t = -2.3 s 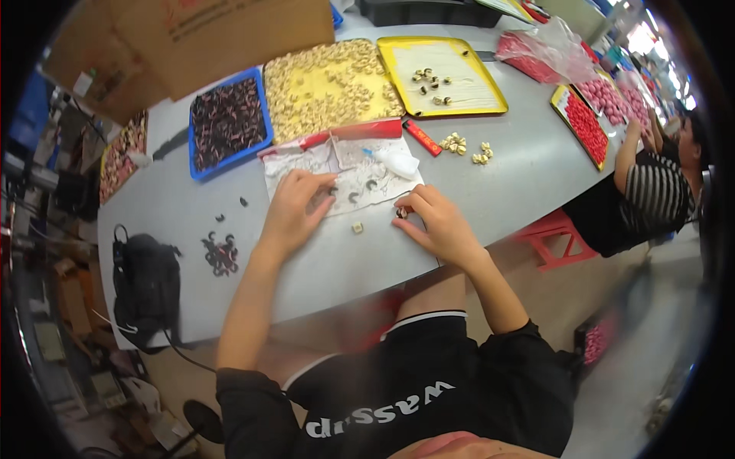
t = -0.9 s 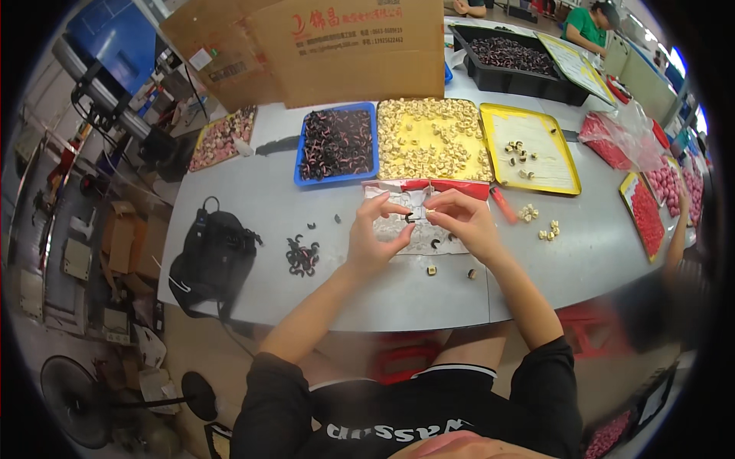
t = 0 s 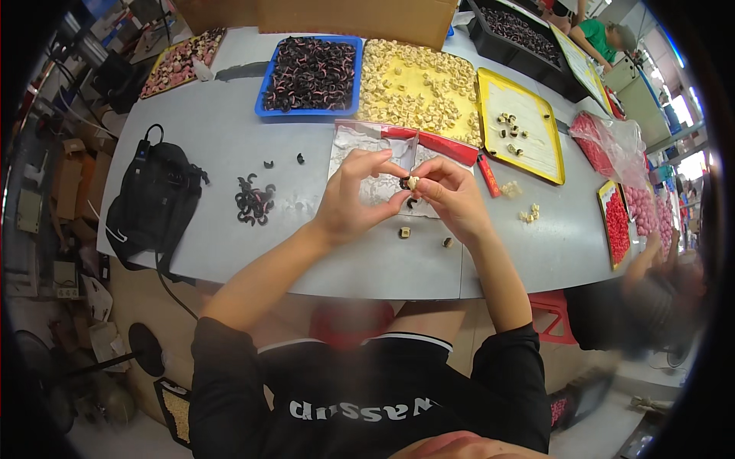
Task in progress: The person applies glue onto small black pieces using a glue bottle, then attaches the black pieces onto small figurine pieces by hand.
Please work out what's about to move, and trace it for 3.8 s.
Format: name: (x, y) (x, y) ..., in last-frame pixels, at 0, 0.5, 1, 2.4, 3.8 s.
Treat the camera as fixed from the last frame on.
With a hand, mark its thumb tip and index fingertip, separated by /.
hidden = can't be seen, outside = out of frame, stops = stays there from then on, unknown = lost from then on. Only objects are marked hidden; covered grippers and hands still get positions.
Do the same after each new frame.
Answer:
small cream figurine piece: (413, 182) (415, 195) (420, 200) (401, 194) (414, 203)
small curved black piece: (404, 182) (407, 195) (412, 200) hidden hidden
left hand: (402, 194)/(390, 155) (406, 204)/(399, 169) (410, 208)/(404, 175) (399, 206)/(370, 172) (405, 205)/(394, 185)
right hand: (419, 183)/(415, 180) (422, 193)/(422, 180) (425, 201)/(429, 170) (411, 199)/(419, 173) (404, 214)/(403, 194)

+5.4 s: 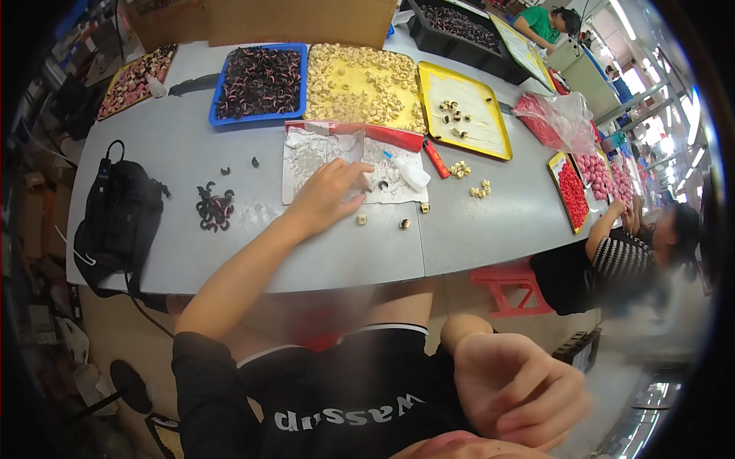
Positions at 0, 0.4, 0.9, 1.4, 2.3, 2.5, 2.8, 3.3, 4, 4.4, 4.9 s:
small cream figurine piece: hidden hidden hidden hidden hidden hidden hidden (467, 168) (392, 141) (381, 171) (373, 186)
small curved black piece: hidden (368, 189) (365, 191) (367, 192) (365, 192) (364, 192) (359, 193) (363, 187) (354, 167) (360, 178) (365, 184)
left hand: (360, 197)/(371, 172) (361, 201)/(372, 173) (358, 199)/(370, 169) (360, 198)/(374, 168) (359, 200)/(371, 168) (359, 201)/(370, 167) (354, 200)/(364, 168) (360, 195)/(365, 163) (355, 179)/(339, 135) (361, 190)/(340, 157) (366, 197)/(347, 167)
right hand: outside/(516, 457) outside outside outside outside/(528, 457) outside/(525, 457) (538, 399)/(534, 392) (469, 173)/(474, 164) (397, 146)/(392, 131) (385, 169)/(377, 159) (376, 187)/(369, 179)

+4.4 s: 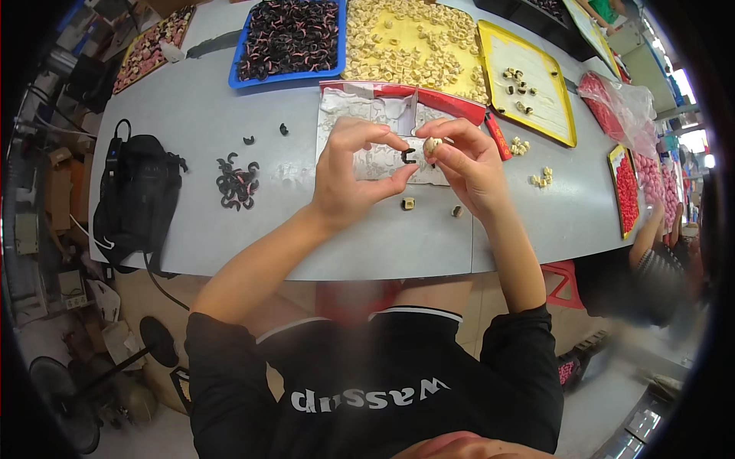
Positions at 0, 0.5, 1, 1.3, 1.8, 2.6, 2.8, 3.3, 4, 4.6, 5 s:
small cream figurine piece: (432, 147) (421, 165) (427, 185) (426, 196) (428, 204) (427, 210) (427, 212) (430, 189) (459, 195) stops
small cream figurine piece: hidden hidden hidden hidden hidden hidden hidden hidden hidden (535, 178) (542, 162)
small curved black piece: (407, 156) (412, 165) (419, 184) (419, 196) (420, 203) (419, 210) (418, 212) (421, 188) hidden hidden hidden
left hand: (407, 167)/(382, 131) (413, 178)/(391, 146) (421, 196)/(406, 167) (418, 198)/(412, 177) (423, 220)/(414, 179) (423, 219)/(425, 185) (423, 221)/(423, 188) (420, 202)/(419, 168) (396, 168)/(412, 157) (421, 169)/(439, 151) (428, 173)/(444, 141)
right hand: (437, 146)/(428, 132) (425, 167)/(417, 156) (433, 187)/(431, 149) (430, 201)/(427, 157) (430, 210)/(425, 161) (430, 217)/(427, 166) (431, 220)/(428, 168) (432, 194)/(437, 155) (513, 185)/(518, 180) (539, 187)/(538, 176) (543, 172)/(546, 162)

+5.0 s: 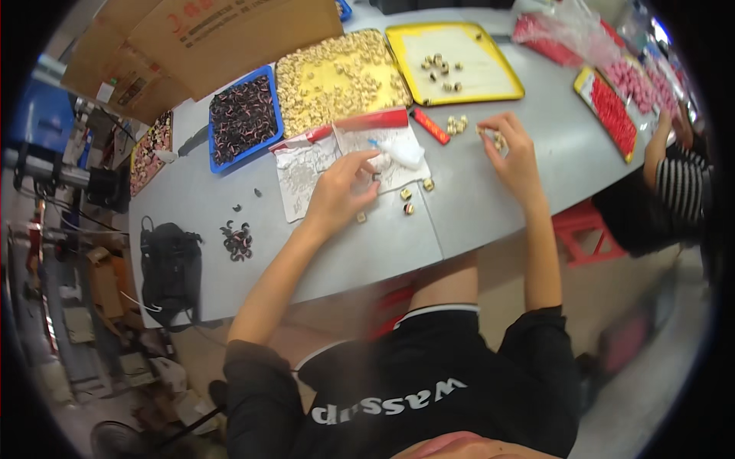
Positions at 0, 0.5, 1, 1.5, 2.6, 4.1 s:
small cream figurine piece: (482, 130) (360, 124) (363, 162) (363, 178) (366, 197) (359, 179)
small curved black piece: (376, 176) (337, 163) (340, 171) (348, 181) (359, 199) (354, 181)
left hand: (376, 187)/(376, 155) (345, 173)/(312, 149) (354, 180)/(319, 158) (362, 189)/(329, 169) (373, 210)/(335, 186) (363, 197)/(332, 178)
right hand: (488, 138)/(485, 128) (370, 134)/(358, 117) (367, 168)/(357, 153) (365, 179)/(357, 163) (367, 199)/(360, 163) (365, 176)/(359, 156)

